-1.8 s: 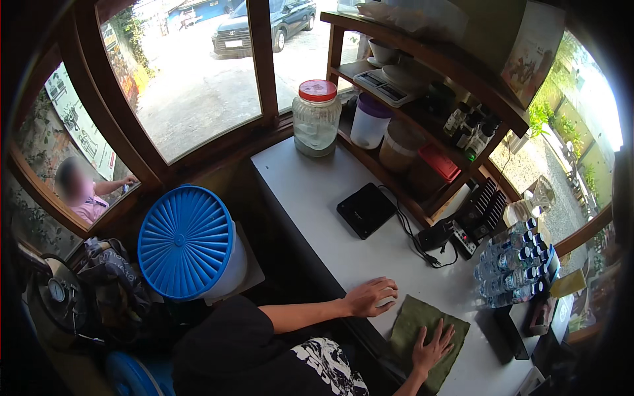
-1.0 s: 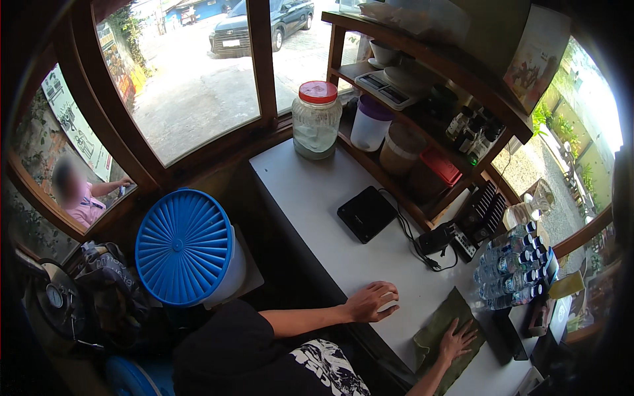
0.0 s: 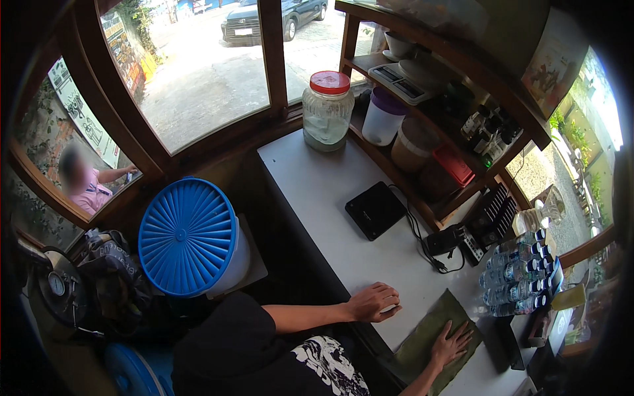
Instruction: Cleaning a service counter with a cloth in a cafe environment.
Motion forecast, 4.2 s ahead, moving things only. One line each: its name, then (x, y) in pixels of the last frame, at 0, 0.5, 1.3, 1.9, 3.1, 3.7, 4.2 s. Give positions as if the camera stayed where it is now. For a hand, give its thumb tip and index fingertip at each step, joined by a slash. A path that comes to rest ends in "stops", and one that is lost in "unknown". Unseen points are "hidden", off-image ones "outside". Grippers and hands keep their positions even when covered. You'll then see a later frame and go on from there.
green cleaning cloth: (440, 342) (441, 345) (424, 337) (416, 331) (396, 299) (422, 322) (427, 338)
left hand: (398, 307)/(396, 303) (398, 309)/(396, 304) (394, 308)/(395, 303) (395, 308)/(397, 300) (405, 323)/(415, 303) (433, 345)/(452, 329) (438, 357)/(456, 345)
right hand: (446, 323)/(465, 322) (452, 326)/(469, 328) (426, 324)/(448, 320) (415, 319)/(438, 312) (452, 325)/(470, 322) (457, 369)/(464, 374) (457, 370)/(463, 375)

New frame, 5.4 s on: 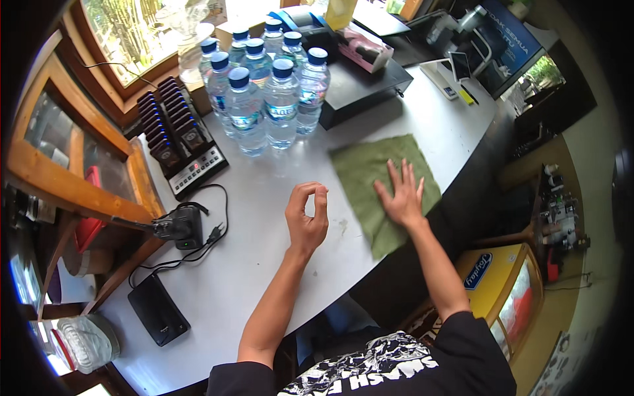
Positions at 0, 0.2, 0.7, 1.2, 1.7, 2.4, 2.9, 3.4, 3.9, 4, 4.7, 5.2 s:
green cleaning cloth: (386, 190) (393, 171) (416, 165) (414, 170) (399, 190) (405, 178) (406, 168) (401, 170) (381, 199) (386, 179) (344, 210) (287, 252)
left hand: (323, 189)/(324, 190) (334, 195)/(332, 195) (333, 205)/(330, 201) (333, 208)/(329, 204) (310, 197)/(308, 194) (312, 201)/(311, 199) (324, 203)/(320, 202) (337, 203)/(331, 201) (338, 203)/(333, 200) (340, 203)/(335, 200) (308, 288)/(303, 288) (252, 342)/(247, 343)
right hand: (376, 185)/(393, 161) (373, 167)/(390, 143) (404, 164)/(418, 146) (403, 171)/(415, 151) (397, 190)/(402, 170) (389, 164)/(398, 149) (402, 158)/(413, 145) (394, 158)/(409, 140) (377, 187)/(382, 158) (378, 169)/(391, 146) (333, 211)/(342, 178) (275, 258)/(268, 226)

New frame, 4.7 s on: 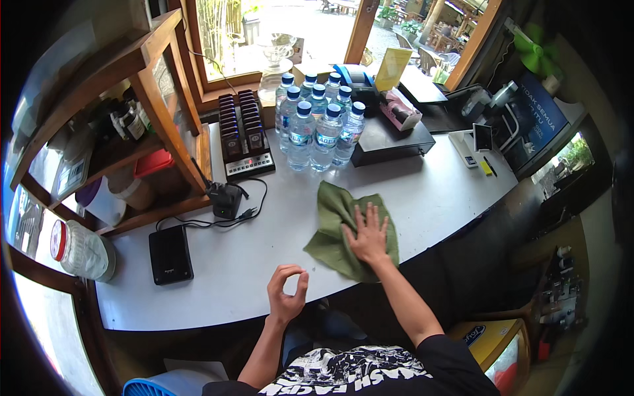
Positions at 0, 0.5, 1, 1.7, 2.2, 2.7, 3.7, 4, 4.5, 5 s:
green cleaning cloth: (353, 233) (296, 251) (303, 245) (302, 258) (318, 240) (315, 243) (315, 249) (321, 251) (320, 258) (310, 259)
left hand: (305, 273)/(302, 271) (240, 308)/(236, 307) (238, 306)/(231, 301) (341, 273)/(337, 241) (352, 241)/(343, 213) (351, 242)/(341, 214) (352, 250)/(341, 223) (358, 253)/(346, 227) (356, 257)/(342, 232) (346, 256)/(330, 232)
right hand: (344, 231)/(358, 207) (285, 253)/(289, 224) (285, 252)/(294, 224) (389, 216)/(402, 206) stops

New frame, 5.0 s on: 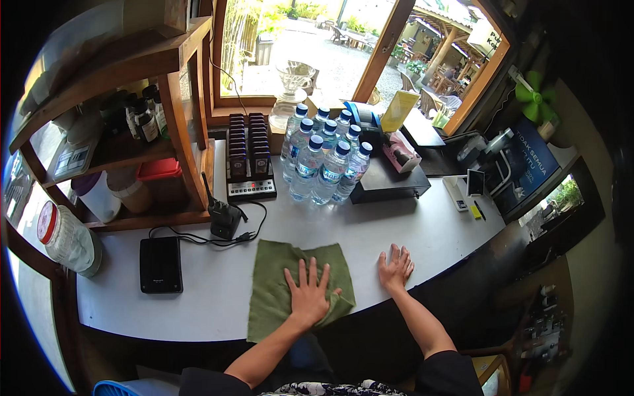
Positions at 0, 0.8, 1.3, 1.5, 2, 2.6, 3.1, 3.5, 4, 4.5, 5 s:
green cleaning cloth: (299, 288) (286, 291) (278, 292) (288, 297) (277, 291) (286, 290) (298, 290) (294, 278) (256, 308) (181, 329) (141, 315)
left hand: (335, 288)/(322, 264) (325, 295)/(316, 270) (316, 294)/(307, 269) (325, 302)/(316, 279) (312, 287)/(302, 263) (322, 292)/(313, 266) (334, 302)/(331, 274) (332, 286)/(325, 260) (290, 322)/(289, 301) (191, 325)/(173, 312) (133, 302)/(118, 297)

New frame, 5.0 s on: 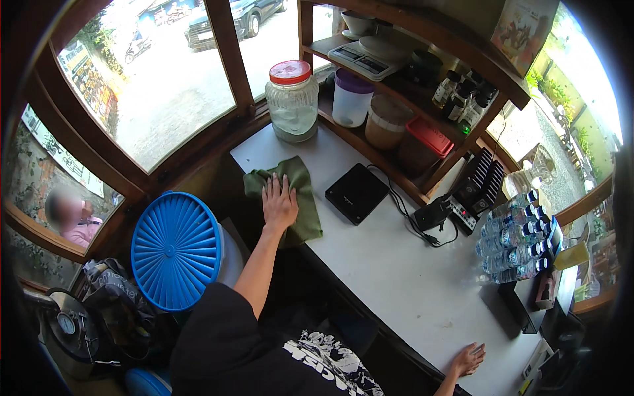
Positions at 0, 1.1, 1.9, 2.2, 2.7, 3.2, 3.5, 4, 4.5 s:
green cleaning cloth: (285, 199) (410, 301) (430, 318) (449, 338) (444, 330) (444, 328) (433, 323) (436, 330) (439, 336)
left hand: (291, 187)/(282, 171) (412, 332)/(432, 322) (381, 272)/(381, 268) (382, 272)/(381, 268) (387, 267)/(385, 264) (386, 270)/(384, 266) (384, 264)/(380, 260) (385, 269)/(383, 263) (383, 274)/(382, 267)
right hand: (475, 343)/(484, 345) (451, 330)/(463, 329) (424, 308)/(447, 303) (456, 329)/(472, 329) (449, 324)/(466, 318) (451, 319)/(470, 315) (436, 315)/(458, 307) (434, 322)/(460, 314) (437, 330)/(463, 319)

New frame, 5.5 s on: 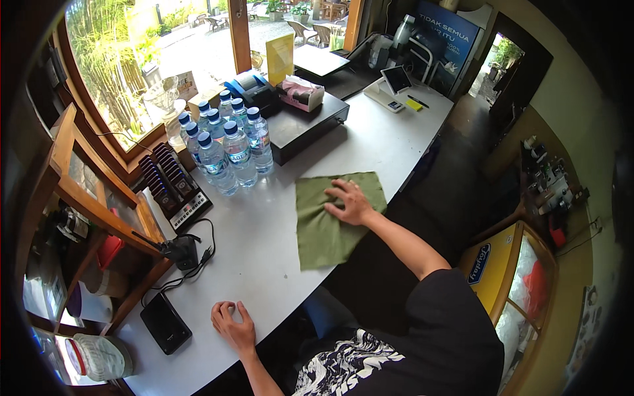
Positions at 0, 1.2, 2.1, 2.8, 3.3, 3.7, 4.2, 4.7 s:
green cleaning cloth: (337, 217) (347, 206) (304, 251) (305, 228) (276, 264) (295, 237) (327, 223) (330, 198)
right hand: (327, 206)/(329, 191) (340, 183)/(350, 170) (305, 265)/(296, 246) (295, 223)/(296, 206) (280, 277)/(275, 267) (279, 245)/(282, 229) (319, 214)/(327, 203) (319, 190)/(327, 176)

